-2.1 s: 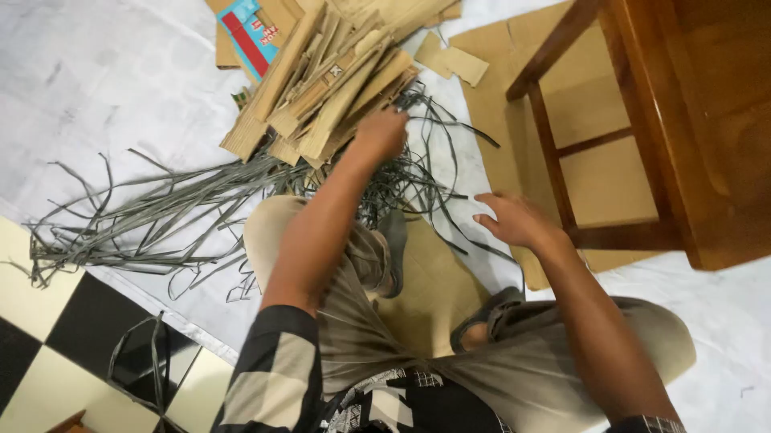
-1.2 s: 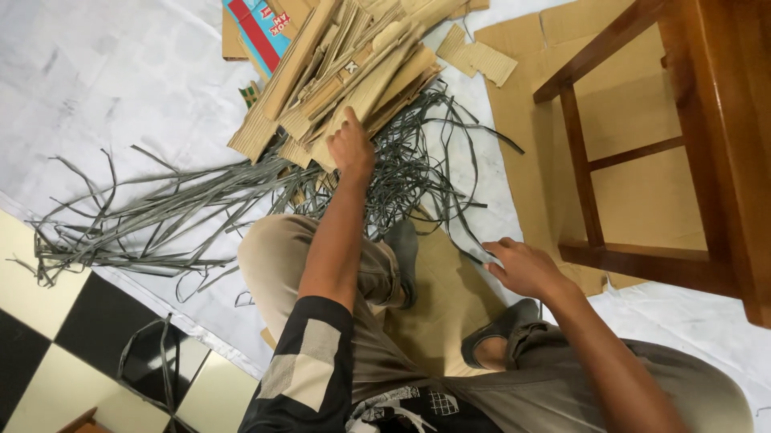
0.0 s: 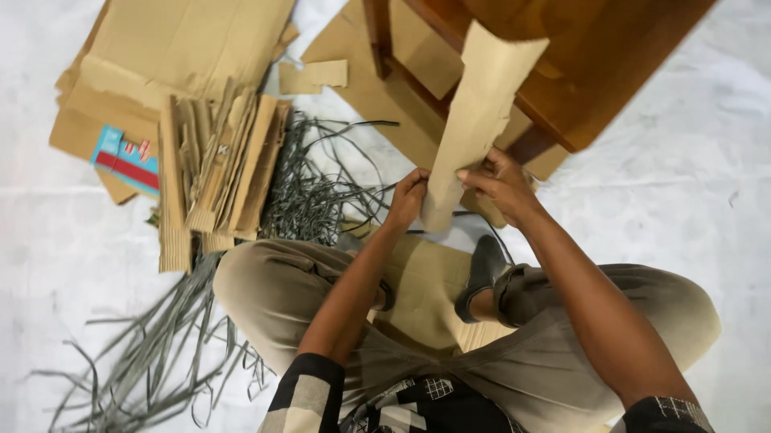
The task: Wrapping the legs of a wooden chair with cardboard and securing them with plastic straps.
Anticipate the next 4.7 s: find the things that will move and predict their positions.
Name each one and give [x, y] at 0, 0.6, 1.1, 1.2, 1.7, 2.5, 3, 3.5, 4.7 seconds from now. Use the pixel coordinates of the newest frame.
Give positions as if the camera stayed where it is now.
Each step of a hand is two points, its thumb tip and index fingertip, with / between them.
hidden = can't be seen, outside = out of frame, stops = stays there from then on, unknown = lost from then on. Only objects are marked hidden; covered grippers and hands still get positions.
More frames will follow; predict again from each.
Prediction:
long cardboard strip: [473, 120] [519, 147] [511, 137] [508, 136] [499, 130] [476, 135] [473, 142] [470, 161] [470, 161]
dark grey plastic strap: [361, 184] [361, 184] [361, 184] [361, 184] [361, 184] [361, 184] [361, 184] [361, 184] [370, 200]
left hand: [422, 188]/[435, 181] [499, 161]/[494, 136] [500, 148]/[495, 114] [507, 149]/[499, 111] [507, 148]/[491, 113] [490, 152]/[467, 123] [483, 167]/[451, 118] [395, 207]/[382, 190] [373, 203]/[370, 200]
right hand: [459, 178]/[466, 154] [510, 169]/[523, 154] [506, 159]/[530, 135] [508, 158]/[531, 132] [500, 154]/[515, 135] [478, 162]/[497, 135] [475, 171]/[501, 140] [425, 237]/[433, 229] [413, 227]/[409, 219]

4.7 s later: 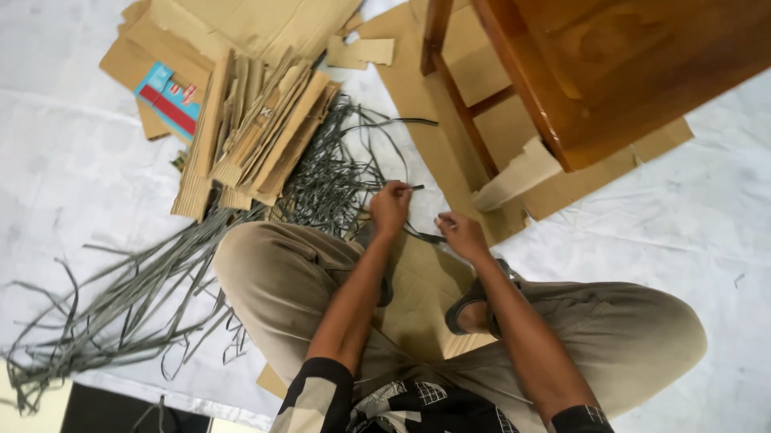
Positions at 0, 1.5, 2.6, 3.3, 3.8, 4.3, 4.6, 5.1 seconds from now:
long cardboard strip: [518, 176] [518, 176] [517, 176] [502, 190] [507, 189] [517, 186] [523, 182] [533, 175]
dark grey plastic strap: [407, 189] [527, 216] [559, 192] [509, 165] [509, 159] [515, 175] [515, 177] [530, 193]
left hand: [408, 193]/[405, 189] [516, 231]/[519, 225] [531, 187]/[516, 176] [508, 165]/[524, 145] [501, 153]/[512, 148] [515, 180]/[513, 179] [515, 186]/[515, 185] [532, 185]/[525, 183]
right hand: [442, 224]/[439, 216] [532, 207]/[528, 210] [550, 185]/[557, 172] [512, 184]/[544, 164] [514, 182]/[550, 159] [524, 174]/[554, 178] [526, 169]/[557, 176] [543, 197]/[540, 185]

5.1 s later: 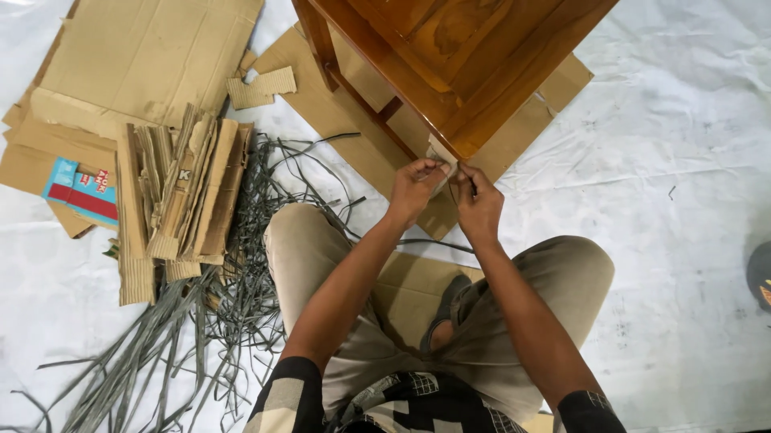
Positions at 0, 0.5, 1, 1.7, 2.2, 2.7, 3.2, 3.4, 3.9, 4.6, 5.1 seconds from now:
dark grey plastic strap: [451, 176] [452, 178] [456, 174] [447, 192] [440, 183] [444, 171] [445, 171] [444, 169] stops
left hand: [451, 168]/[446, 169] [458, 176]/[451, 178] [451, 181]/[446, 181] [435, 194]/[445, 187] [435, 196]/[440, 182] [441, 182]/[440, 176] [439, 165]/[441, 167] [441, 166]/[441, 168] [441, 177]/[444, 165] [428, 174]/[431, 174] [427, 177]/[430, 173]
right hand: [462, 177]/[456, 166] [451, 192]/[448, 194] [465, 182]/[464, 176] [442, 180]/[445, 176] [445, 177]/[444, 176] [445, 184]/[439, 175] [445, 180]/[445, 179] [447, 179]/[447, 175] [449, 179]/[447, 175] [458, 171]/[463, 169] [464, 167]/[466, 170]

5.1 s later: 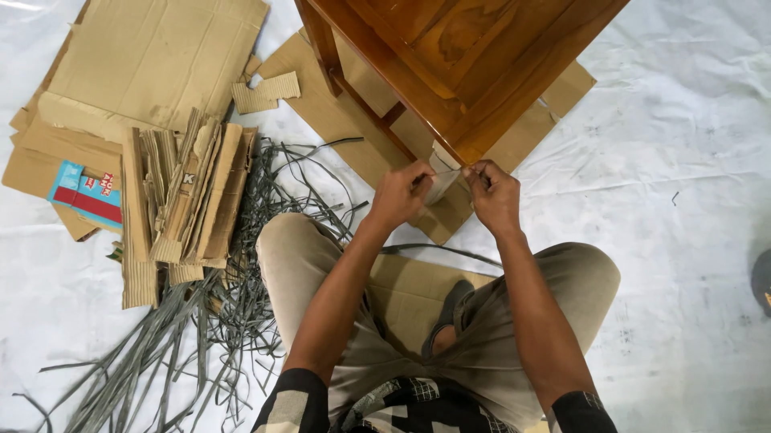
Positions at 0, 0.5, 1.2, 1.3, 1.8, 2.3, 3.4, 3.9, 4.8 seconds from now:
left hand: [429, 182]/[431, 179] [429, 183]/[429, 177] [449, 196]/[450, 190] [451, 196]/[453, 191] [446, 208]/[453, 202] [441, 179]/[446, 182] [451, 170]/[450, 180] [447, 175]/[448, 179] [445, 172]/[447, 171]
right hand: [465, 172]/[467, 175] [461, 179]/[458, 182] [467, 188]/[466, 181] [456, 183]/[459, 178] [452, 184]/[451, 179] [451, 184]/[450, 179] [455, 182]/[455, 179] [451, 187]/[449, 180] [450, 186]/[448, 180]

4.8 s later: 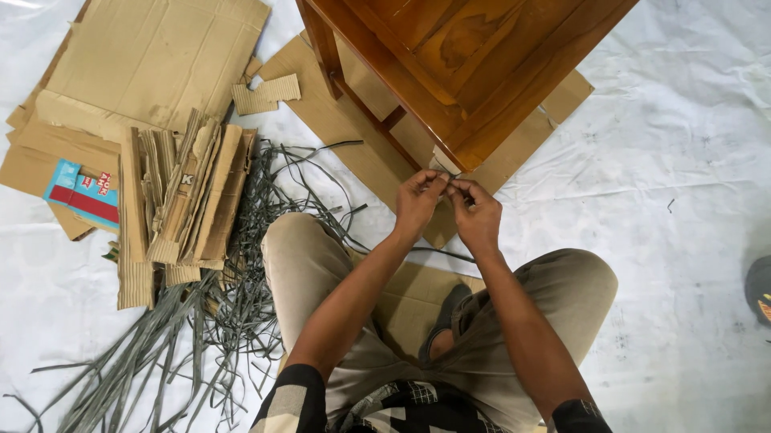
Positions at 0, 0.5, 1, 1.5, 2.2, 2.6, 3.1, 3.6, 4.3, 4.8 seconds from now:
dark grey plastic strap: hidden hidden hidden hidden hidden hidden hidden hidden outside [496, 55]
left hand: [446, 176]/[447, 176] [446, 177]/[448, 179] [442, 187]/[442, 181] [440, 189]/[443, 183] [430, 180]/[432, 177] [438, 181]/[433, 160] [436, 172]/[425, 146] [468, 79]/[460, 75] [468, 72]/[455, 78] [482, 70]/[491, 26]
right hand: [451, 191]/[448, 185] [456, 190]/[455, 185] [451, 191]/[448, 183] [455, 193]/[451, 183] [485, 180]/[492, 180] [482, 186]/[483, 179] [486, 174]/[493, 162] [504, 92]/[508, 83] outside [497, 56]/[498, 55]

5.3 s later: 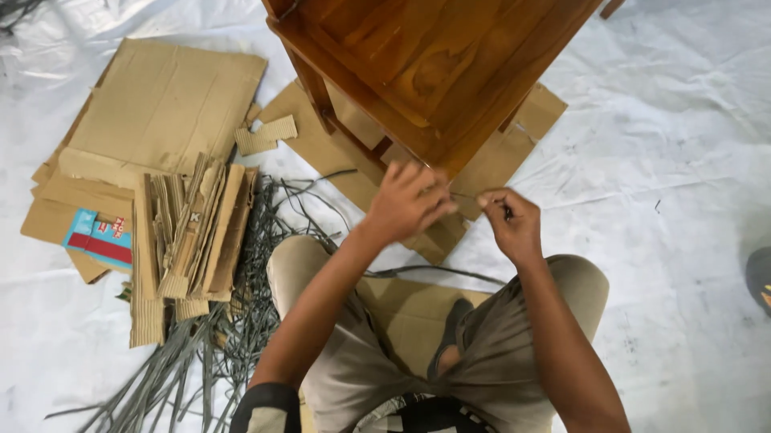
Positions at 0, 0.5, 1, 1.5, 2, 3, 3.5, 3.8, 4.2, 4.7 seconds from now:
dark grey plastic strap: [465, 196] [440, 236] [437, 238] [445, 223] [478, 178] [457, 195] [447, 202] [436, 207] [438, 207] [436, 216]
left hand: [457, 204]/[440, 194] [433, 251]/[430, 246] [430, 243]/[427, 240] [418, 232]/[419, 230] [403, 189]/[406, 181] [410, 189]/[407, 189] [412, 204]/[415, 198] [426, 205]/[423, 206] [434, 208]/[429, 210] [437, 214]/[431, 214]
right hand: [480, 201]/[480, 202] [450, 242]/[442, 230] [443, 244]/[444, 241] [458, 238]/[462, 238] [502, 181]/[502, 181] [461, 189]/[457, 188] [450, 206]/[450, 205] [435, 218]/[434, 215] [433, 225]/[431, 222] [436, 248]/[432, 244]

